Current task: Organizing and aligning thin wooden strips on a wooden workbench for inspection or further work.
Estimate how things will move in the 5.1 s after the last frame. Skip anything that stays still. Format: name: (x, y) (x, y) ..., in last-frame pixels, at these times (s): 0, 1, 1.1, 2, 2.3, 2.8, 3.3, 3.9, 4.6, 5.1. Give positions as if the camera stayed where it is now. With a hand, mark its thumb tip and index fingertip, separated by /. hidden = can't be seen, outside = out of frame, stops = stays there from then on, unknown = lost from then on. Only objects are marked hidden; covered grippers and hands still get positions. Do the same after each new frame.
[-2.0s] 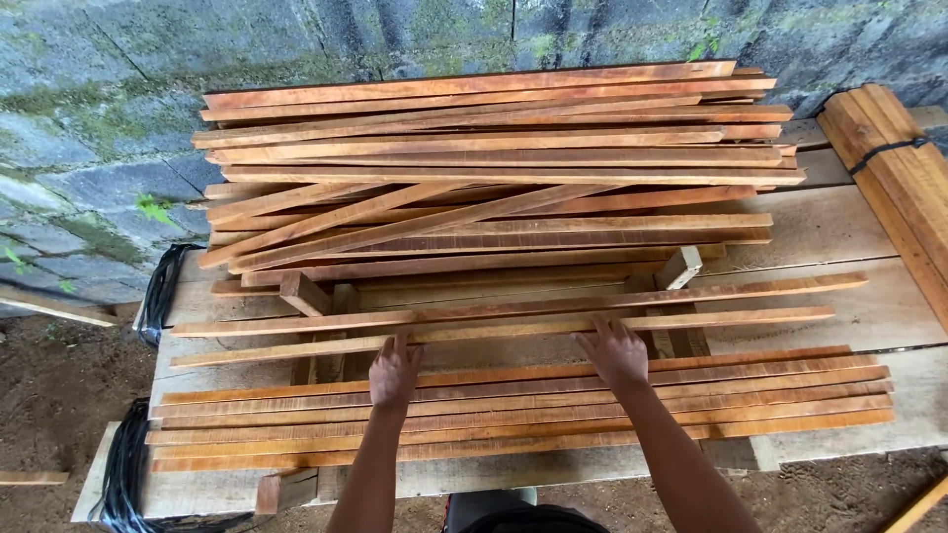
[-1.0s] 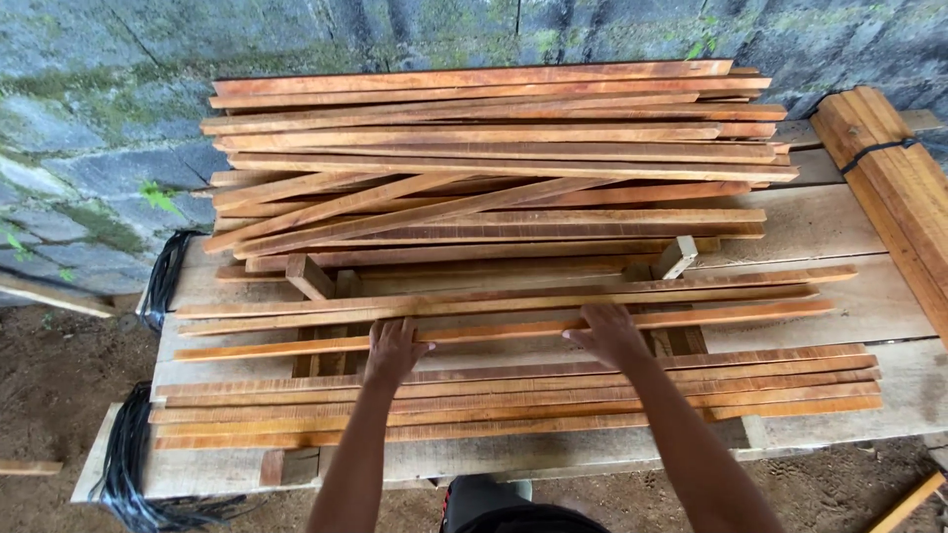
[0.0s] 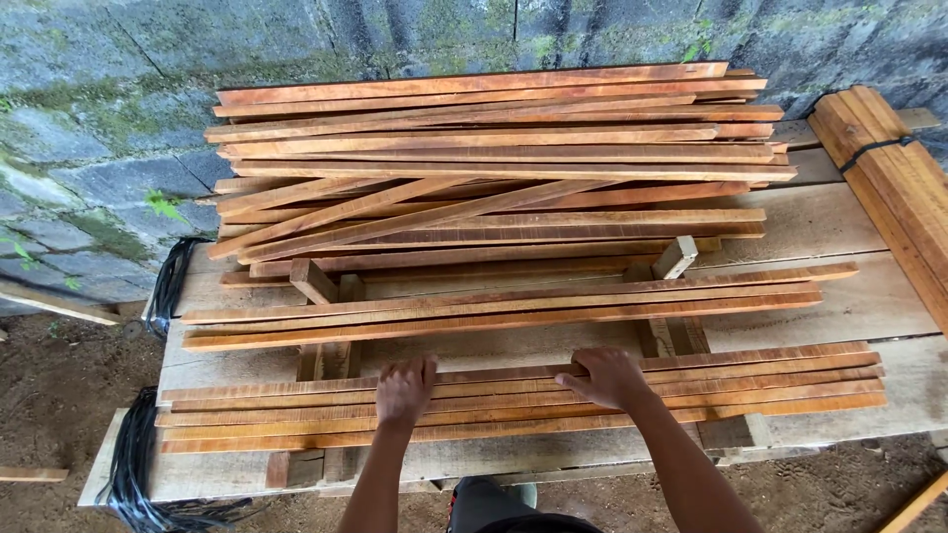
wooden strip with dark patch: (512, 375) (516, 334) (515, 332) stops
thin wooden strip: (524, 388) (524, 388) (524, 388) (529, 356) (527, 341) (517, 340) stops
thin wooden strip: (518, 401) (518, 401) (518, 401) (518, 401) (518, 401) (522, 395) (517, 371) (510, 355) stops
thin golden wooden strip: (524, 415) (524, 415) (524, 415) (524, 415) (524, 415) (524, 415) (524, 415) (524, 415) (521, 388) (519, 368)
left hand: (433, 360)/(426, 378) (439, 357)/(415, 341) (438, 357)/(412, 337) (436, 375)/(413, 361) (430, 365)/(412, 360) (430, 377)/(416, 393) (434, 381)/(410, 370) (420, 377)/(404, 373) (434, 395)/(409, 377) (407, 383)/(399, 355)
right hand: (558, 376)/(580, 375) (570, 347)/(588, 329) (575, 345)/(590, 330) (567, 360)/(592, 348) (572, 358)/(597, 341) (562, 406)/(578, 393) (566, 375)/(594, 358) (574, 375)/(598, 354) (569, 392)/(585, 380) (575, 369)/(589, 344)

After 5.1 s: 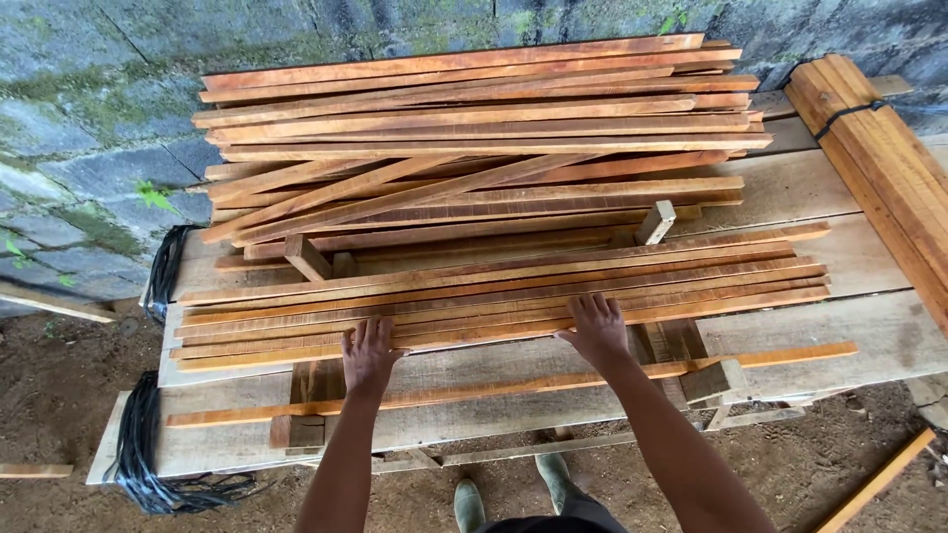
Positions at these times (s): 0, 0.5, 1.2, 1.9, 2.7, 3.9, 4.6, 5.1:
thin orange wooden strip: (512, 386) (515, 374) (499, 265) (502, 265) (494, 263) (500, 272) (506, 261) (504, 264)
left hand: (398, 355)/(389, 328) (417, 392)/(399, 371) (379, 284)/(376, 277) (392, 285)/(389, 262) (399, 360)/(385, 329) (382, 296)/(383, 280) (400, 281)/(390, 265) (410, 353)/(398, 322)
right hand: (561, 336)/(574, 310) (577, 377)/(592, 354) (574, 259)/(577, 244) (557, 267)/(567, 242) (594, 339)/(595, 312) (585, 270)/(591, 259) (576, 267)/(588, 244) (595, 332)/(598, 304)

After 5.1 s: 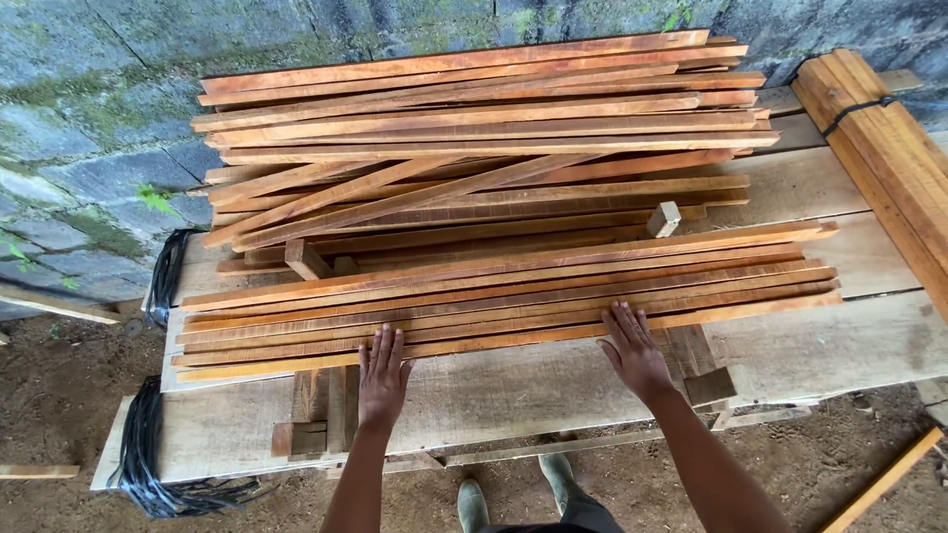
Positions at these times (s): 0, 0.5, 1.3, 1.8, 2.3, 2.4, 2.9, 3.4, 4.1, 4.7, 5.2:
thin golden wooden strip: (510, 339) (507, 341) (488, 281) (495, 283) (489, 282) (491, 282) (495, 286) (487, 297) (493, 293) (493, 282) (492, 284)
left hand: (413, 360)/(401, 329) (382, 365)/(388, 347) (379, 297)/(383, 290) (384, 304)/(381, 292) (384, 303)/(380, 291) (384, 302)/(378, 290) (387, 305)/(380, 292) (393, 304)/(384, 291) (389, 321)/(383, 305) (392, 303)/(378, 293) (416, 361)/(411, 332)
right hand: (599, 339)/(602, 311) (608, 339)/(609, 324) (595, 277)/(599, 273) (594, 277)/(599, 273) (592, 278)/(596, 272) (591, 278)/(596, 273) (593, 276)/(596, 264) (591, 287)/(600, 271) (603, 284)/(604, 268) (593, 276)/(602, 267) (571, 338)/(575, 308)

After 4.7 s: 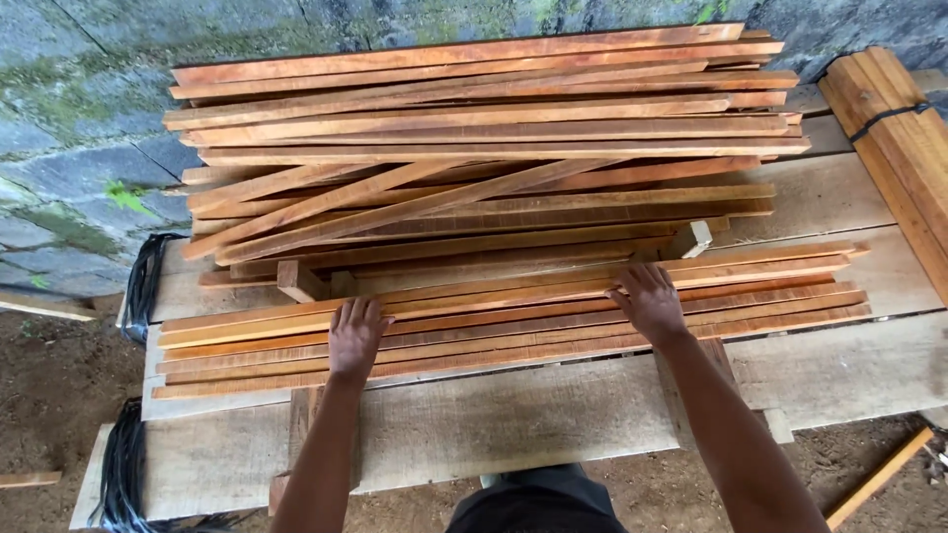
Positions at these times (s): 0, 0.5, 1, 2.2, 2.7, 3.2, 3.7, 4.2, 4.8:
thin wooden strip: (515, 342) (515, 342) (506, 336) (509, 324) hidden hidden hidden hidden hidden
bunch of thin wooden strips: hidden hidden hidden hidden (512, 305) (511, 303) (508, 305) (513, 319) (518, 336)
left hand: (394, 319)/(378, 308) (420, 382)/(415, 352) (396, 394)/(401, 370) (402, 360)/(397, 345) (392, 339)/(384, 335) (443, 352)/(433, 279) (438, 350)/(438, 285) (428, 357)/(425, 295) (441, 374)/(430, 329)
right hand: (606, 291)/(616, 281) (584, 358)/(589, 327) (603, 359)/(604, 344) (598, 336)/(606, 322) (599, 312)/(603, 306) (577, 331)/(551, 256) (581, 331)/(556, 272) (585, 335)/(566, 289) (578, 356)/(578, 313)

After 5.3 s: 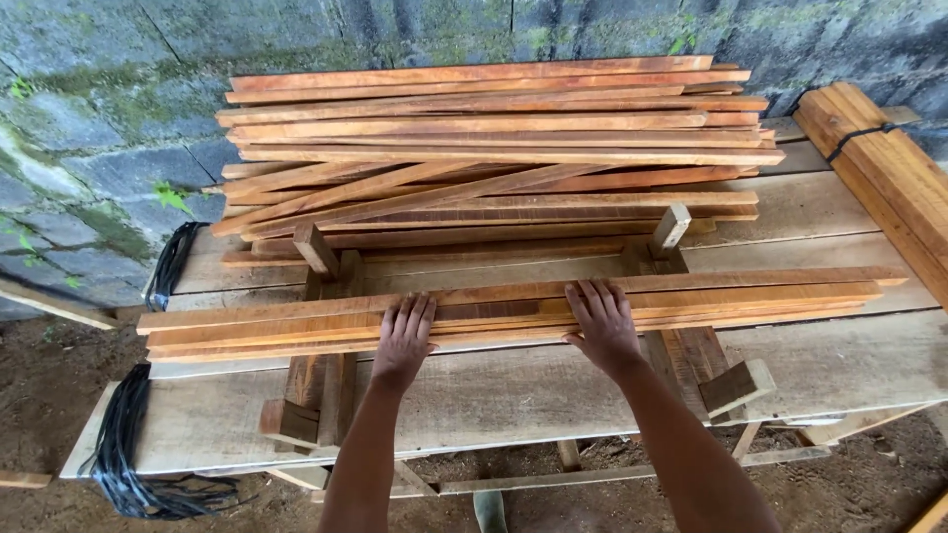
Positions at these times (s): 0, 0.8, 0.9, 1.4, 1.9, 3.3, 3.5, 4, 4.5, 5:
wooden strip with dark patch: (510, 309) (505, 266) (505, 264) (504, 266) (502, 263) (513, 388) (511, 389) (518, 389) stops
long knotted wooden strip: (521, 293) (511, 249) (512, 248) (511, 249) (511, 246) (514, 257) stops
bunch of thin wooden strips: (512, 317) (505, 273) (505, 271) (507, 273) (507, 268) (500, 278) stops
left hand: (430, 352)/(431, 298) (431, 306)/(430, 255) (429, 306)/(430, 253) (426, 306)/(427, 255) (440, 289)/(435, 257) (447, 390)/(430, 392) (447, 387)/(436, 395) (408, 387)/(401, 389) (399, 380)/(387, 395) (391, 379)/(384, 396)
right hand: (571, 339)/(567, 287) (558, 290)/(562, 244) (562, 291)/(560, 242) (558, 294)/(562, 244) (564, 270)/(561, 242) (563, 378)/(580, 387) (559, 376)/(574, 386) (580, 378)/(579, 379) (604, 367)/(615, 381) (605, 368)/(621, 373)

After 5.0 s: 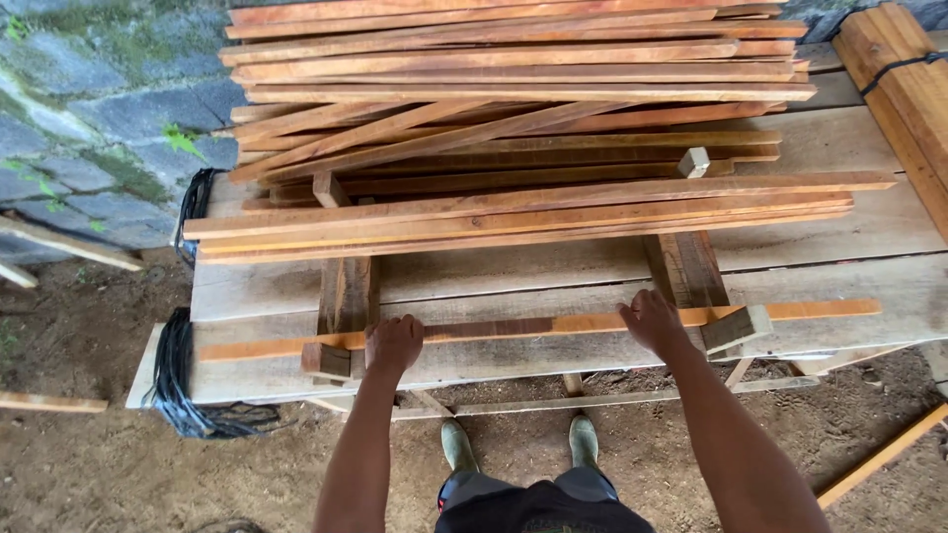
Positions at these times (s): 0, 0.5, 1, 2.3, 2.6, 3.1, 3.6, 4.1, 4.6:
long knotted wooden strip: (536, 200) (536, 200) (530, 203) (534, 269) (532, 283) (539, 308) (541, 320) stops
left hand: (416, 321)/(410, 337) (424, 326)/(411, 333) (425, 213)/(418, 197) (438, 291)/(423, 265) (437, 299)/(420, 279) (425, 314)/(412, 321) (426, 350)/(409, 329) (415, 349)/(409, 323) (404, 349)/(401, 328)
right hand: (621, 308)/(636, 313) (629, 297)/(639, 314) (600, 204)/(607, 185) (590, 284)/(602, 255) (591, 285)/(603, 263) (603, 297)/(616, 307) (611, 328)/(626, 310) (631, 333)/(629, 307) (635, 330)/(633, 308)

